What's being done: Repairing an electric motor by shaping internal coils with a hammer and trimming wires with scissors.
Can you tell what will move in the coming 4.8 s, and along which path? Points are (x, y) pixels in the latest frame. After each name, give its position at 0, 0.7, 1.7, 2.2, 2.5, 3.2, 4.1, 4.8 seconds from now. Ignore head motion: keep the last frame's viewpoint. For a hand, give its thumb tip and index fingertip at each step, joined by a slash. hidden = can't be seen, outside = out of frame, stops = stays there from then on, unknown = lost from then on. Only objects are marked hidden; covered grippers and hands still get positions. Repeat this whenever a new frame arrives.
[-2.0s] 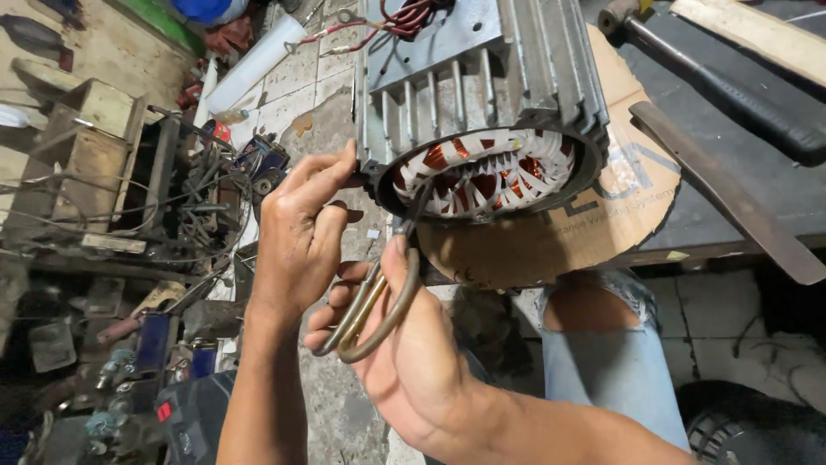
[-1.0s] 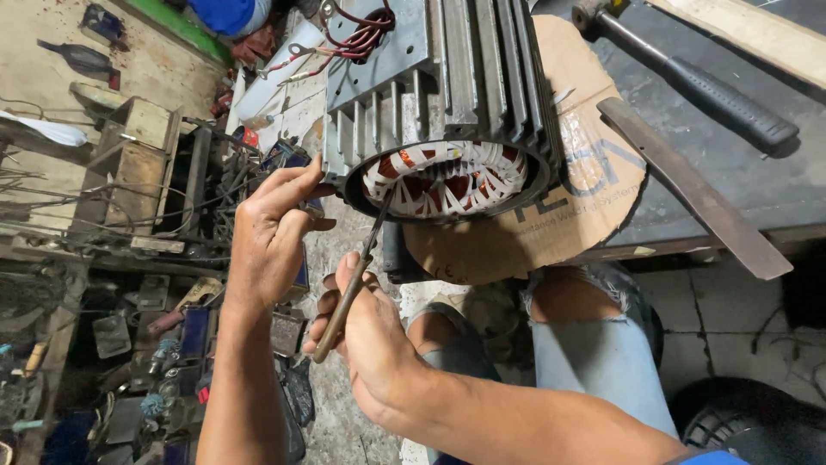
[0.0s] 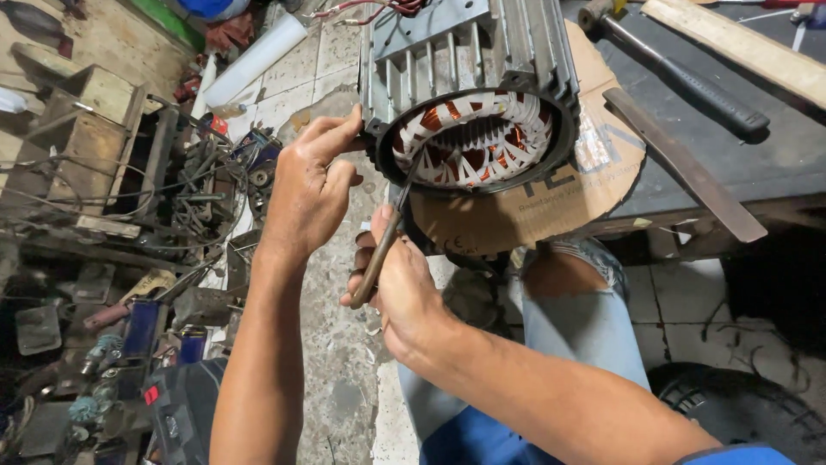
metal scissors with brass handles: (394, 222) (404, 223) (523, 286) (517, 298) (505, 319) (484, 322) (435, 258) (477, 256)
gray finned electric motor: (467, 80) (467, 80) (454, 90) (450, 94) (452, 92) (461, 80) (472, 79) (472, 79)
left hand: (341, 175)/(368, 108) (344, 173)/(369, 108) (407, 159)/(342, 138) (398, 169)/(331, 151) (402, 169)/(330, 148) (405, 171)/(336, 139) (377, 173)/(375, 144) (401, 178)/(367, 133)
right hand: (384, 204)/(364, 242) (398, 191)/(373, 235) (513, 310)/(485, 302) (505, 322)/(484, 313) (494, 344)/(479, 328) (464, 328)/(472, 332) (437, 265)/(402, 285) (471, 279)/(456, 282)

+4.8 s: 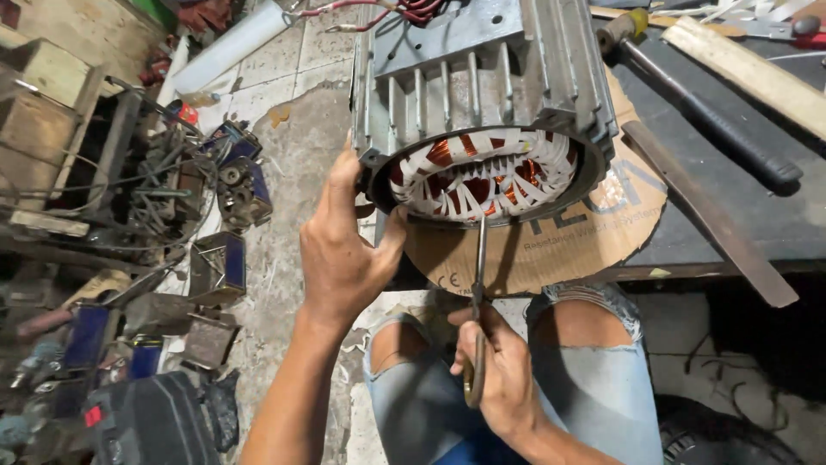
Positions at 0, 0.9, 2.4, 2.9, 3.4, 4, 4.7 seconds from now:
metal scissors with brass handles: (478, 300) outside (810, 172) (810, 172) (810, 172) outside outside
hammer with black grip: (697, 106) (697, 106) (697, 106) (697, 106) (697, 106) (697, 106) (680, 85)
gray finned electric motor: (480, 101) (480, 101) (487, 92) (498, 92) (491, 92) (476, 92) (476, 92)
round printed cardboard sheet: (549, 230) (549, 230) (567, 232) (588, 244) (563, 238) (550, 232) (550, 232)
left hand: (395, 209)/(357, 157) (516, 265)/(512, 232) (519, 184)/(509, 180) (518, 181)/(530, 176) (523, 178)/(522, 166) (529, 211)/(522, 172) (526, 211)/(524, 178)
right hand: (469, 326)/(451, 323) (800, 201)/outside (624, 196)/(634, 186) (630, 195)/(637, 194) (639, 197)/(645, 192) (812, 186)/outside (722, 118)/(720, 89)

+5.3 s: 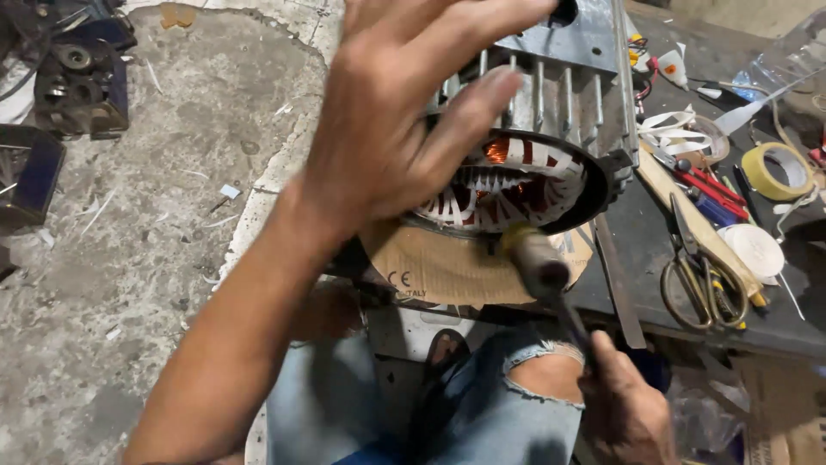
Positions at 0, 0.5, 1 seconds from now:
hammer with black grip: (570, 316) (495, 263) (519, 260)
left hand: (503, 80)/(523, 22) (537, 64)/(558, 38) unknown
right hand: (593, 379)/(610, 335) (585, 343)/(543, 293) (609, 353)/(554, 287)

